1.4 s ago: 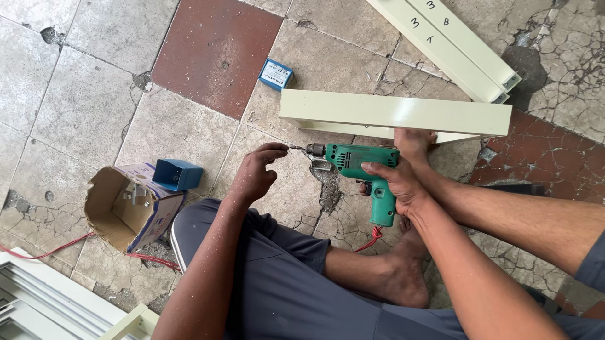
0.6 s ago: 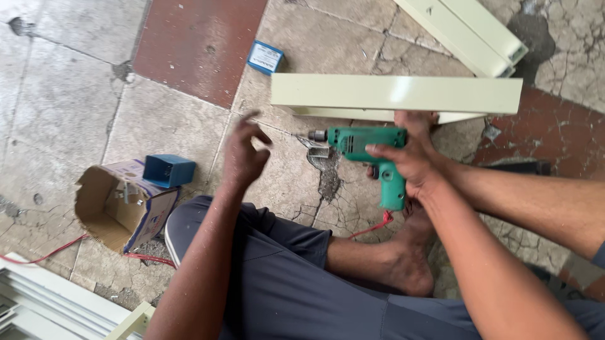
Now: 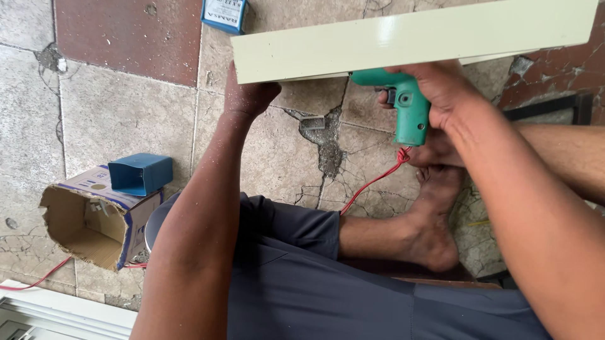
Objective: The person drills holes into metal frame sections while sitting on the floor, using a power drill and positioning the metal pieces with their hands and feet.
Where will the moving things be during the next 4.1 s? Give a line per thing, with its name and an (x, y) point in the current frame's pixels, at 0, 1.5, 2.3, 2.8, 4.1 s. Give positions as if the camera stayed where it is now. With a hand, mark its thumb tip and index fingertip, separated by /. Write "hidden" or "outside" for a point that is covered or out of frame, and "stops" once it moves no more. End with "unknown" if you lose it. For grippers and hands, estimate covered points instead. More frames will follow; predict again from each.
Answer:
green power drill: (395, 81) (406, 78) (403, 76) (400, 77) (396, 66)
cream rectangular metal frame: (411, 42) (351, 64) (328, 63) (329, 63) (373, 34)
left hand: (268, 78)/(273, 67) (273, 61)/(275, 66) (265, 66)/(272, 68) (269, 70)/(273, 73) (148, 174)/(136, 172)
right hand: (388, 63)/(386, 52) (381, 50)/(374, 56) (373, 54)/(368, 61) (373, 50)/(368, 58) (398, 44)/(385, 49)

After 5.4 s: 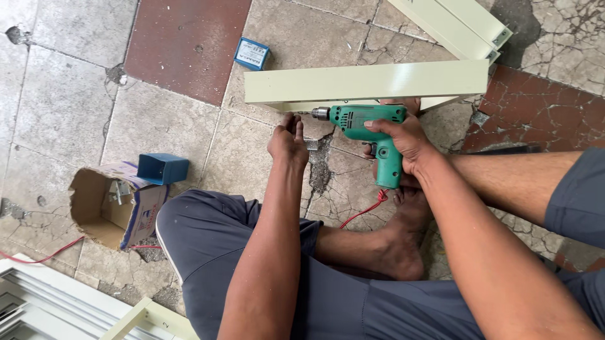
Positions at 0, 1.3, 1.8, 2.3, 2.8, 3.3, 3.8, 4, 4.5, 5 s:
green power drill: (369, 121) (366, 122) (370, 124) (380, 134) (372, 125) (316, 173) (316, 195) stops
cream rectangular metal frame: (367, 83) (367, 83) (383, 93) (391, 103) (385, 93) (364, 79) (354, 84) (334, 80) (115, 52) outside
left hand: (282, 126)/(291, 114) (274, 127)/(278, 123) (247, 86)/(255, 82) (292, 84)/(284, 99) (283, 79)/(283, 91) (237, 85)/(216, 66) (339, 93)/(344, 63) (323, 71)/(322, 49) (71, 99)/(66, 84) outside
right hand: (371, 127)/(381, 107) (362, 116)/(364, 111) (362, 115)/(364, 110) (388, 87)/(367, 108) (364, 97)/(359, 97) (309, 180)/(315, 161) (320, 198)/(325, 168) (364, 230)/(353, 181) (489, 128)/(495, 81) (358, 139)/(355, 114)

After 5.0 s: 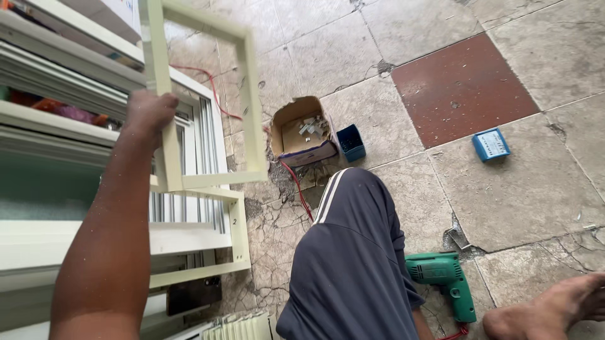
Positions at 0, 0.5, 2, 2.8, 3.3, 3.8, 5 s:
cream rectangular metal frame: (206, 94) (213, 206) hidden hidden (371, 134) stops
cream metal bar marked 3 T: outside outside outside outside (504, 234) (497, 229) (500, 244)
cream metal bar marked 3 B: outside outside outside outside (534, 233) (527, 226) (542, 249)
left hand: (178, 97)/(168, 93) (199, 208)/(187, 213) unknown
right hand: (509, 276)/(524, 258) (496, 271)/(508, 258) unknown

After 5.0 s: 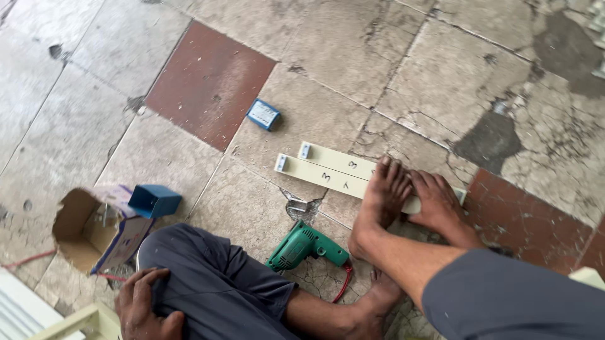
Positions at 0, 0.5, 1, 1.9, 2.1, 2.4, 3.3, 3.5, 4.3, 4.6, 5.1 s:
green power drill: (301, 245) (301, 245) (301, 245) (301, 245) (301, 245) (301, 245) (301, 245) (301, 245) (306, 233) (341, 229) (371, 212)
short cream metal tube: (588, 278) (588, 278) outside (234, 129) (249, 136) (257, 154) (264, 154) (257, 161) (237, 155) stops
right hand: (413, 218)/(415, 171) (444, 243)/(461, 233) (532, 269)/(554, 278) (372, 176)/(363, 182) (367, 184)/(362, 186) (367, 187)/(362, 187) (367, 187)/(395, 181) (294, 243)/(315, 219) (297, 237)/(306, 233) (349, 231)/(344, 227) (390, 216)/(369, 209)

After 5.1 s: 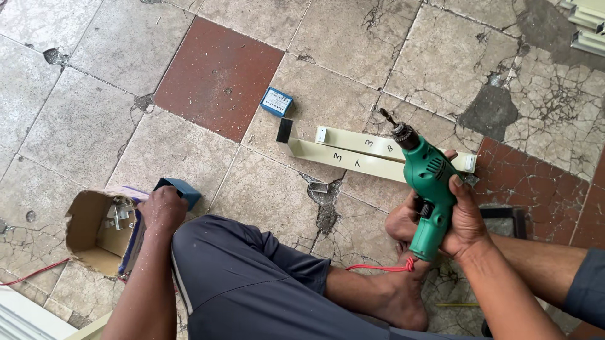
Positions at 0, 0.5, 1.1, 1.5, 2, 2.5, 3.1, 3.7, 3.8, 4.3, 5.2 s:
green power drill: (429, 177) (404, 182) (379, 192) (376, 198) (375, 196) (374, 163) (371, 167) (370, 171) (369, 169) (368, 168) (365, 166)
short cream metal tube: (288, 136) (288, 136) (288, 136) (288, 136) (288, 136) (286, 149) (284, 157) (284, 163) stops
left hand: (180, 201)/(176, 198) (199, 191)/(205, 168) (278, 180)/(295, 173) (288, 183)/(298, 172) (294, 179)/(305, 170) (292, 164)/(294, 141) (299, 165)/(299, 147) stops
right hand: (455, 175)/(424, 175) (420, 189)/(399, 185) (384, 197)/(380, 182) (373, 204)/(372, 189) (372, 200)/(373, 185) (379, 162)/(384, 152) (373, 168)/(370, 162) (369, 171)/(372, 165) (368, 170)/(371, 165) (365, 172)/(371, 164) (360, 172)/(367, 161)

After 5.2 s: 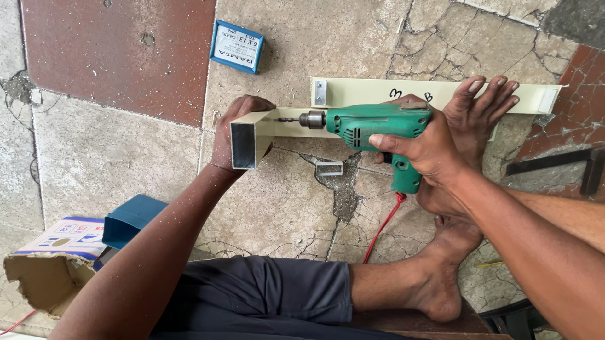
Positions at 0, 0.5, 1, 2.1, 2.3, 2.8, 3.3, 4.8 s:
green power drill: (380, 127) (375, 130) (368, 130) (357, 116) (356, 114) (354, 114) (360, 132) (362, 126)
short cream metal tube: (251, 139) (246, 137) (242, 132) (223, 106) stops
left hand: (274, 130)/(267, 111) (273, 131)/(266, 109) (266, 121)/(263, 105) (312, 242)/(297, 231) (311, 240)/(298, 231) (300, 222)/(290, 217) (241, 154)/(246, 124) (235, 133)/(246, 116)
right hand: (374, 140)/(381, 114) (367, 141)/(376, 117) (363, 135)/(366, 120) (355, 117)/(349, 113) (354, 113)/(347, 110) (354, 116)/(347, 109) (369, 139)/(350, 128) (367, 132)/(351, 115)

